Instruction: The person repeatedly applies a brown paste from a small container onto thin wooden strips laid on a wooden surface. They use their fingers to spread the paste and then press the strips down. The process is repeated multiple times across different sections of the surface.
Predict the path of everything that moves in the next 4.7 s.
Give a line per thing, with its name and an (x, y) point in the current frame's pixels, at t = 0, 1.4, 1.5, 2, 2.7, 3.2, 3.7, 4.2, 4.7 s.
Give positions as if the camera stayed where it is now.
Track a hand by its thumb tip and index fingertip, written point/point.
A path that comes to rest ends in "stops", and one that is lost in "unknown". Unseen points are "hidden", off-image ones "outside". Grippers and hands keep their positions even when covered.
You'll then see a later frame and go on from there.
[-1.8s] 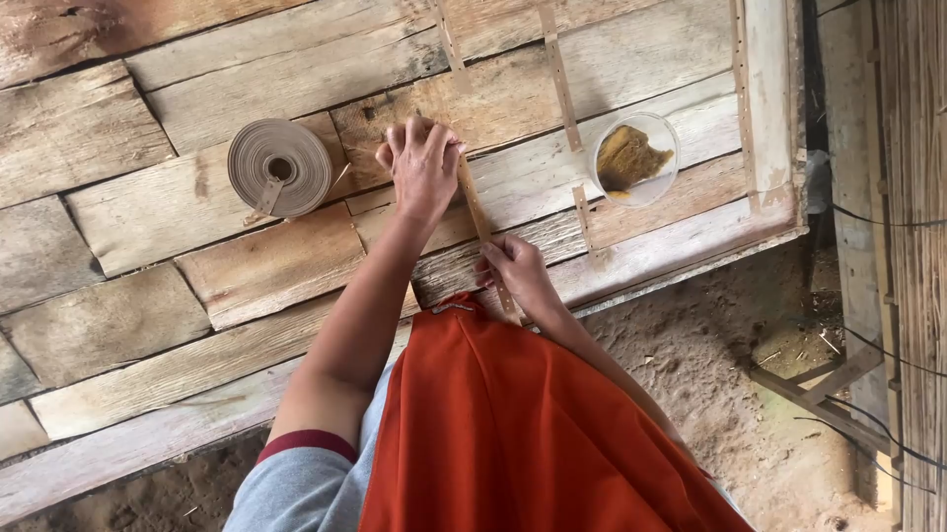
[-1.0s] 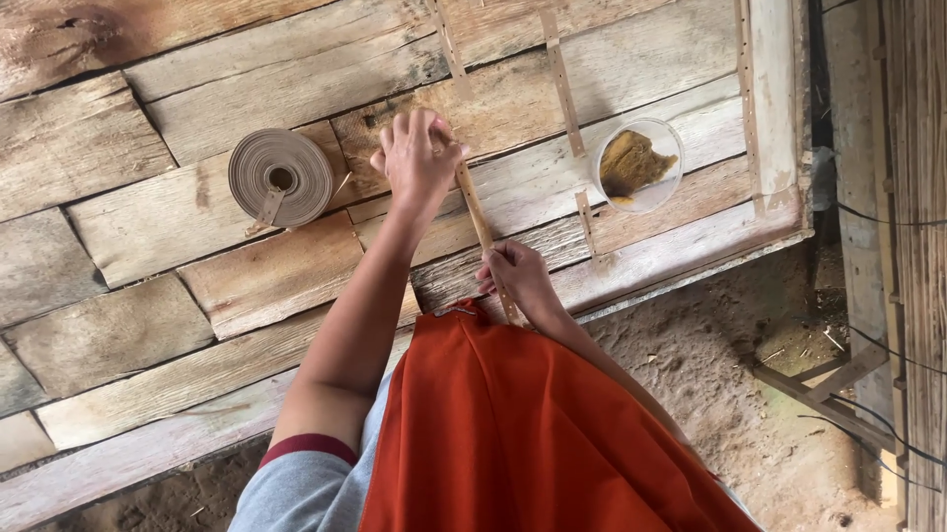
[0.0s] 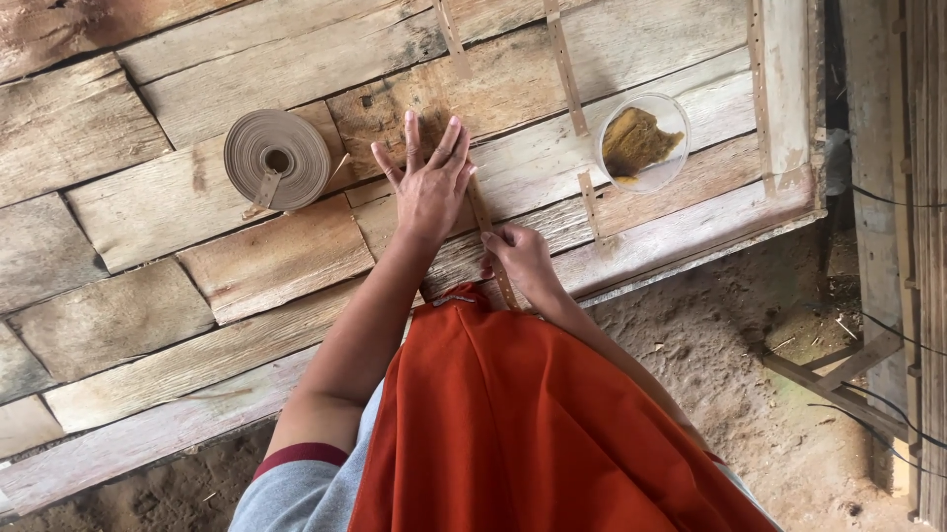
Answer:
long brown tape strip: (479, 210) (484, 219) (484, 219) (486, 220) (485, 220) (462, 152) (473, 185) stops
left hand: (472, 168)/(467, 132) (494, 217)/(480, 172) (495, 221)/(480, 174) (494, 226)/(480, 175) (503, 249)/(480, 174) (474, 234)/(478, 172) (493, 251)/(461, 168) stops
right hand: (472, 242)/(474, 253) (480, 239)/(483, 254) (482, 240)/(485, 255) (502, 250)/(503, 262) (496, 259)/(494, 272) (480, 229)/(487, 241) (453, 147)/(493, 122) (439, 129)/(480, 88) (455, 165)/(495, 123)

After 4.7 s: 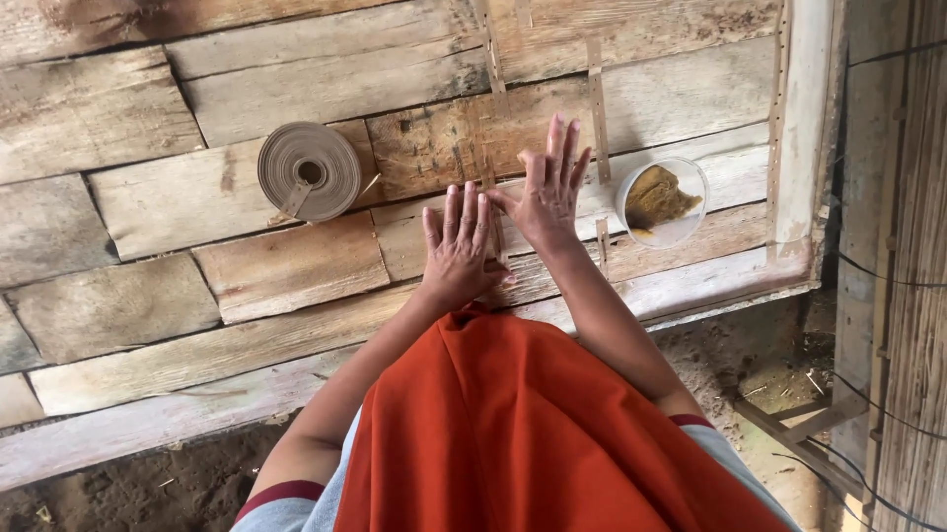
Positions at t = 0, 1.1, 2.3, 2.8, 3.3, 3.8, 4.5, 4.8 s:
perforated brown tape strip: hidden hidden hidden hidden hidden hidden (642, 251) (679, 217)
left hand: (509, 283)/(483, 196) (450, 226)/(459, 185) (457, 204)/(439, 162) (457, 204)/(438, 160) (459, 205)/(441, 164) (458, 219)/(455, 173) (621, 264)/(619, 251) (660, 237)/(657, 225)
right hand: (477, 195)/(521, 161) (540, 225)/(559, 217) (493, 97)/(497, 81) (474, 58)/(483, 26) (502, 194)/(498, 179) (563, 233)/(561, 225) (682, 245)/(663, 233) (710, 203)/(705, 187)

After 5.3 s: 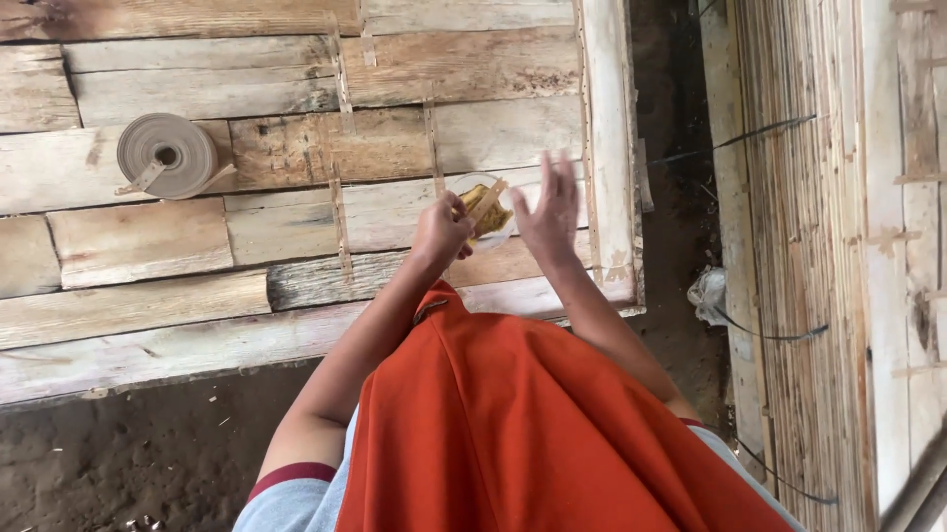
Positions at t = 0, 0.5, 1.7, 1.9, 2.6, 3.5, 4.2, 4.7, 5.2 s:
perforated brown tape strip: (485, 202) (481, 199) (479, 213) (479, 213) (479, 215) (479, 208) (473, 154) (375, 99) outside
left hand: (471, 220)/(466, 215) (482, 215)/(471, 215) (475, 232)/(474, 219) (472, 232)/(474, 221) (467, 221)/(442, 160) (471, 214)/(458, 179) (463, 142)/(455, 138) (360, 74)/(361, 71) outside
right hand: (511, 188)/(542, 150) (479, 217)/(500, 191) (479, 227)/(487, 221) (476, 232)/(480, 217) (487, 209)/(494, 214) (500, 205)/(495, 208) (485, 173)/(486, 169) (383, 121)/(397, 133) (339, 13)/(344, 30)

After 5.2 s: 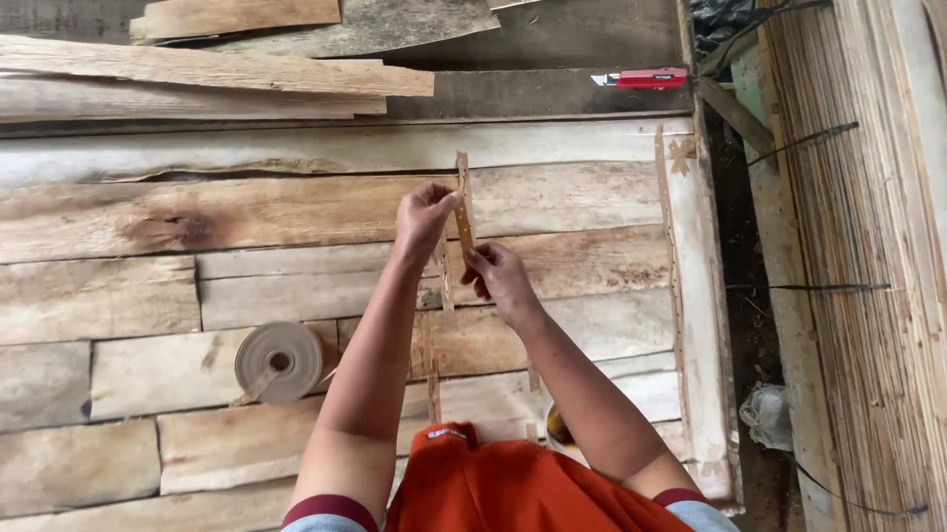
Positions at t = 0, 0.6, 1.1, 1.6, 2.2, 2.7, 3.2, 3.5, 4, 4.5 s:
perforated brown tape strip: (465, 229) (463, 197) (463, 196) (464, 196) (468, 204) stops
short brown tape piece: hidden hidden hidden hidden hidden (490, 140) (490, 133) (494, 127) (487, 157) (488, 259)
left hand: (462, 198)/(461, 198) (454, 171)/(443, 167) (452, 171)/(462, 160) (462, 186)/(461, 163) (464, 190)/(461, 161) (454, 193)/(447, 142) (457, 193)/(446, 140) (461, 193)/(443, 138) (455, 173)/(458, 153) (480, 240)/(477, 222)
right hand: (465, 250)/(466, 260) (456, 207)/(454, 218) (458, 207)/(454, 219) (455, 204)/(454, 218) (483, 212)/(479, 220) (440, 169)/(492, 150) (440, 161)/(492, 145) (445, 148)/(494, 133) (446, 188)/(490, 165) (488, 254)/(483, 258)

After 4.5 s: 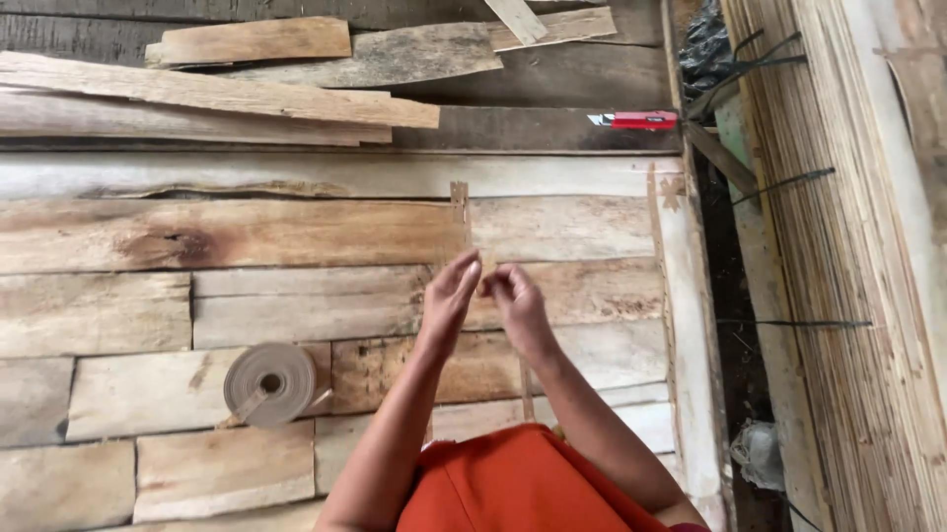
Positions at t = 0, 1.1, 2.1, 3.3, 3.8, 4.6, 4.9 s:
roll of brown paper tape: (271, 384) (271, 384) (271, 384) (266, 377) (219, 369) stops
clear plastic tub with brown contents: hidden (563, 437) (504, 450) stops
short brown tape piece: (485, 284) (610, 419) (364, 519) (303, 445) (309, 347) (317, 345) (325, 347)
left hand: (478, 266)/(475, 248) (552, 524)/(528, 473) outside (253, 387)/(209, 349) (202, 373)/(169, 330) (276, 361)/(314, 311) (288, 353)/(319, 315)
right hand: (486, 279)/(481, 283) (601, 440)/(614, 425) (364, 528)/(369, 529) (301, 453)/(305, 457) (308, 353)/(311, 361) (321, 337)/(322, 346) (327, 337)/(333, 352)

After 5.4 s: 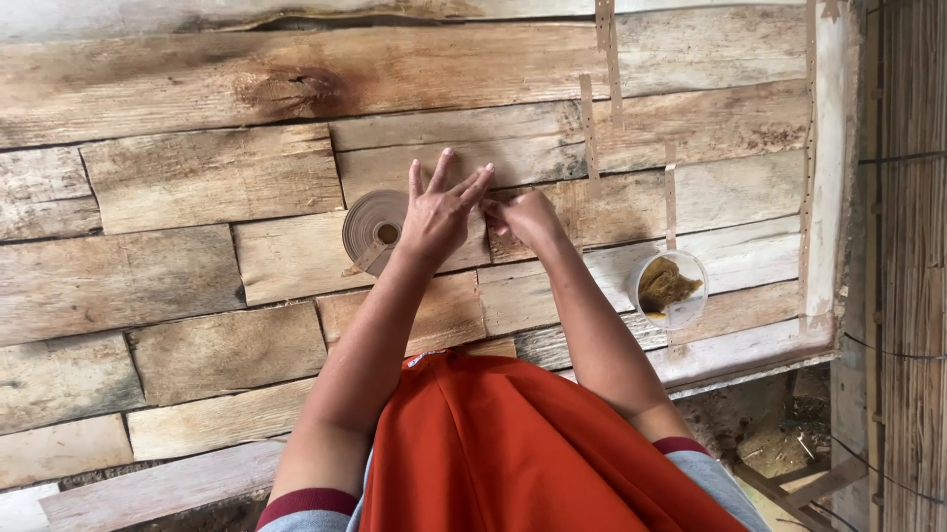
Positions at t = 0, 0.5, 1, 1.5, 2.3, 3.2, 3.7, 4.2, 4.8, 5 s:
pale perforated tape strip: hidden hidden hidden hidden hidden hidden (847, 292) (813, 297) (923, 301) outside
left hand: (462, 211)/(490, 170) (447, 209)/(453, 161) (458, 208)/(454, 165) (458, 212)/(455, 165) (603, 364)/(620, 330) (919, 366)/(906, 329) (852, 349)/(842, 337) (855, 345)/(846, 338) outside/(912, 310) outside
right hand: (482, 209)/(496, 232) (507, 122)/(505, 85) (471, 111)/(480, 74) (482, 90)/(497, 52) (630, 342)/(627, 334) (883, 318)/(877, 294) (852, 305)/(838, 292) (819, 298)/(808, 295) (940, 296)/(942, 295) (945, 305)/outside

